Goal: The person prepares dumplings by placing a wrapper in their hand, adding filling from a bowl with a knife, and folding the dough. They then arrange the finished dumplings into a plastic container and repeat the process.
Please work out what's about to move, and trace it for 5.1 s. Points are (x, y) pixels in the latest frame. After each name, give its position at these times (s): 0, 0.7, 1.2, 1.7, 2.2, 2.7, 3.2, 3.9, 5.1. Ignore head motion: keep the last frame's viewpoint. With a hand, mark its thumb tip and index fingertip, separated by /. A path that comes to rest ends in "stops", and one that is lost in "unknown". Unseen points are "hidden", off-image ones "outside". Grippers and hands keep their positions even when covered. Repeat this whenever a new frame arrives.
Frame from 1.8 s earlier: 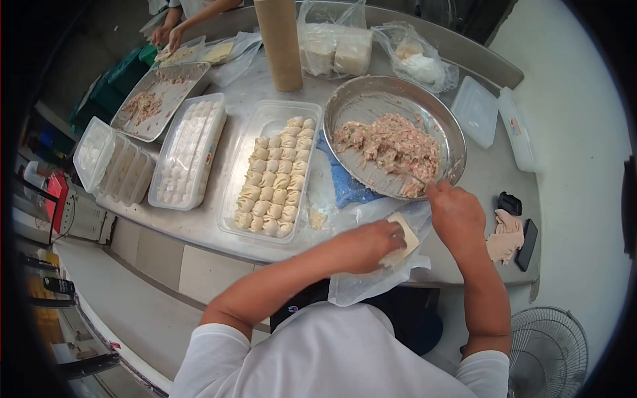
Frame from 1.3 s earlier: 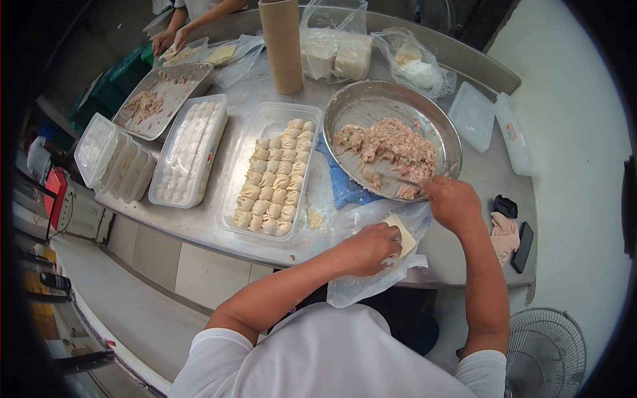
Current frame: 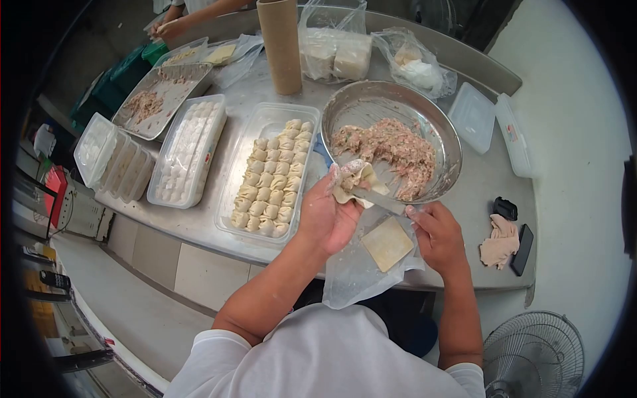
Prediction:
metal knife: (385, 203) (377, 207) (410, 176) (374, 202) (385, 219) (419, 220) (401, 193) (431, 207) (398, 189)
square dumpling wrapper: (355, 183) (337, 185) (335, 185) (344, 185) (352, 194) (361, 213) (325, 189) (279, 130) (276, 134)
left hand: (333, 164)/(359, 158) (313, 163)/(339, 157) (311, 163)/(335, 154) (326, 161)/(350, 156) (362, 205)/(355, 179) (377, 201)/(391, 202) (316, 195)/(333, 185) (267, 132)/(285, 123) (387, 262)/(387, 257)
right hand: (422, 222)/(412, 208) (418, 233)/(408, 217) (442, 201)/(435, 191) (414, 224)/(401, 205) (413, 243)/(405, 225) (372, 241)/(375, 230) (370, 243)/(369, 222) (433, 220)/(430, 207) (425, 197)/(424, 190)

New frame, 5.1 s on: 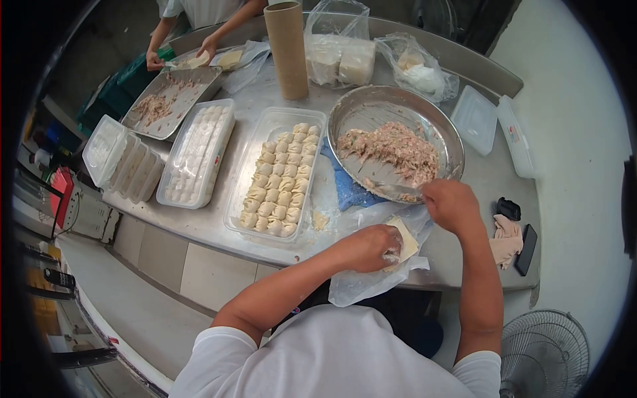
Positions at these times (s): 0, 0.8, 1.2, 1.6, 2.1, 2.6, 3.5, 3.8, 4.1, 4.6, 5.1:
metal knife: (402, 190) (416, 189) (408, 192) (415, 174) (399, 200) (419, 207) (381, 210) (382, 230) (414, 230) (418, 192) (430, 212)
square dumpling wrapper: (403, 241) (332, 192) (316, 180) (323, 184) (320, 191) (321, 192) (313, 183) (324, 208) (303, 209) (320, 216) (280, 120)
left hand: (393, 261)/(392, 257) (300, 186)/(322, 169) (301, 167)/(326, 157) (299, 168)/(322, 159) (315, 174)/(337, 169) (298, 178)/(325, 170) (310, 179)/(340, 171) (353, 220)/(344, 196) (357, 211)/(350, 196) (359, 230)/(371, 205) (280, 124)/(290, 112)
right hand: (428, 197)/(428, 190) (438, 198)/(437, 192) (430, 205)/(423, 194) (447, 194)/(439, 185) (435, 214)/(428, 206) (437, 217)/(428, 207) (419, 236)/(413, 220) (415, 248)/(406, 234) (415, 246)/(416, 232) (383, 212)/(378, 206) (396, 242)/(396, 233)

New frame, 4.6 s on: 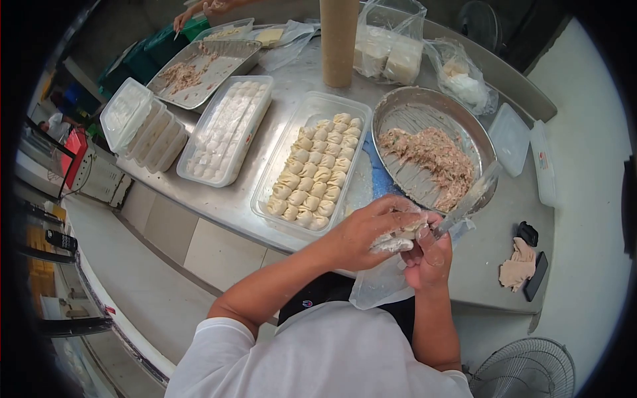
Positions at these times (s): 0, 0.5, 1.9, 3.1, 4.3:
metal knife: (462, 208) (465, 227) (441, 186) (465, 209) (418, 218)
square dumpling wrapper: (406, 233) (328, 109) hidden hidden hidden
square dumpling wrapper: (420, 252) (420, 252) (428, 256) (404, 152) (402, 198)
left hand: (399, 236)/(418, 214) (322, 111)/(335, 100) (425, 245)/(427, 238) (379, 132)/(401, 121) (380, 173)/(405, 172)
right hand: (426, 223)/(420, 214) (429, 252)/(429, 243) (462, 192)/(459, 186) (483, 240)/(483, 225) (443, 248)/(442, 232)

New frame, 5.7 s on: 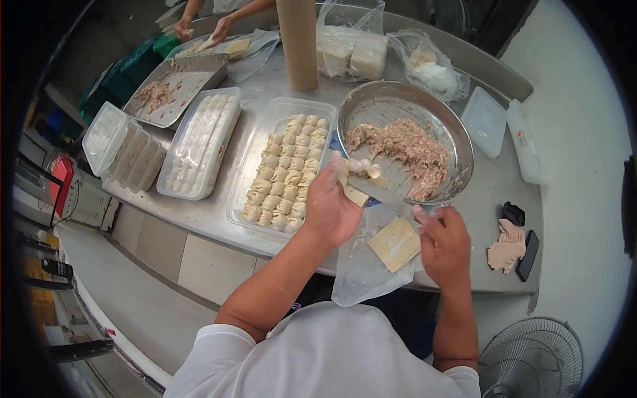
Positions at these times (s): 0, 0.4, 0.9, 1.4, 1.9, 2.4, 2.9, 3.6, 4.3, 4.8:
metal knife: (389, 199) (404, 223) (434, 200) (423, 186) (438, 221) (419, 168) (399, 177) (401, 157) (438, 192) (404, 224)
square dumpling wrapper: (356, 181) (365, 201) (379, 199) (341, 192) (284, 123) hidden hidden hidden hidden hidden
square dumpling wrapper: (395, 244) (395, 244) (395, 244) (395, 244) (395, 244) (395, 244) (407, 241) (410, 247) (385, 210) (362, 194)
left hand: (337, 157)/(360, 150) (368, 211)/(370, 187) (392, 187)/(405, 193) (335, 200)/(351, 183) (273, 124)/(286, 115) (288, 136)/(312, 122) (391, 264)/(400, 252) (398, 255)/(402, 246) (354, 187)/(377, 184) (341, 172)/(361, 169)
right hand: (427, 227)/(419, 207) (436, 242)/(427, 225) (386, 228)/(385, 221) (387, 223)/(383, 210) (405, 240)/(404, 234) (444, 188)/(439, 174) (430, 184)/(421, 182) (421, 170)/(413, 160) (451, 211)/(450, 200) (434, 246)/(429, 232)

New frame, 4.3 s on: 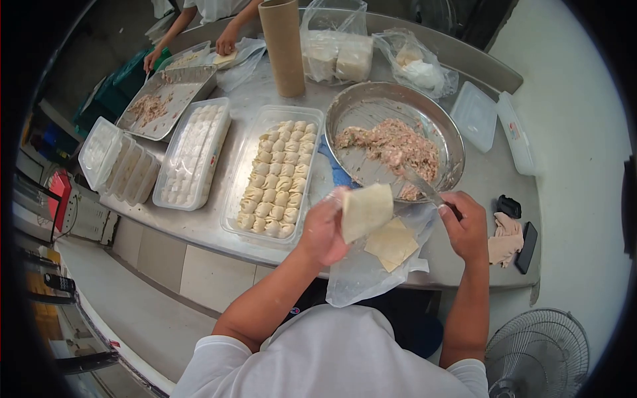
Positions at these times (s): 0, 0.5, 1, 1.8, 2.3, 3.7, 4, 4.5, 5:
metal knife: (428, 190) (396, 224) (392, 215) (436, 196) (411, 202) (464, 203) stops
square dumpling wrapper: (366, 211) (340, 197) (319, 193) (331, 216) (263, 122) hidden hidden hidden hidden
left hand: (342, 190)/(365, 186) (329, 175)/(348, 172) (340, 185)/(345, 171) (382, 213)/(386, 192) (269, 125)/(272, 113) (265, 124)/(278, 113) stops
right hand: (442, 208)/(440, 197) (427, 244)/(420, 230) (425, 239)/(422, 223) (385, 216)/(379, 209) (397, 239)/(398, 222) (454, 242)/(459, 231) (449, 235)/(455, 224) (441, 237)/(447, 226) (438, 233)/(441, 227)

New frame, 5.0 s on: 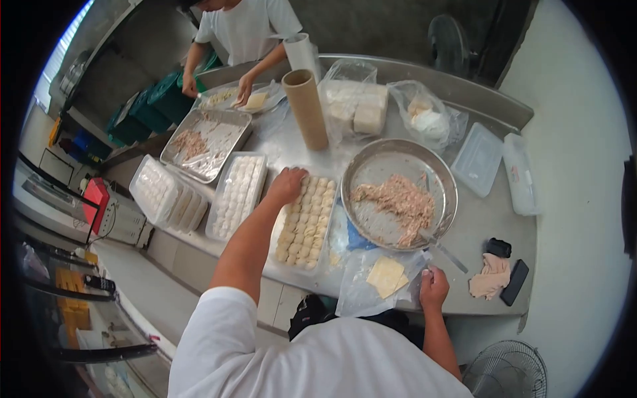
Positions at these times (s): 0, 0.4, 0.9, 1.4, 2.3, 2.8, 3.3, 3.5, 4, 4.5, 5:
clear plastic sheet: hidden hidden hidden hidden hidden hidden hidden (284, 25) (396, 102) (363, 271) (309, 250)
left hand: (296, 178)/(305, 171) (281, 199)/(283, 184) (282, 226)/(285, 206) (281, 227)/(284, 209) (286, 165)/(281, 148) (308, 27)/(292, 21) (292, 35)/(298, 31) (293, 11)/(287, 0) (368, 113)/(370, 101) (342, 253)/(351, 239) (295, 261)/(297, 245)
right hand: (426, 271)/(430, 266) (426, 268)/(429, 263) (425, 271)/(431, 266) (426, 269)/(432, 264) (428, 270)/(432, 265) (429, 272)/(433, 268) (429, 272)/(435, 272) (429, 272)/(434, 272) (428, 274)/(431, 273) (380, 277)/(369, 255) (329, 235)/(329, 235)

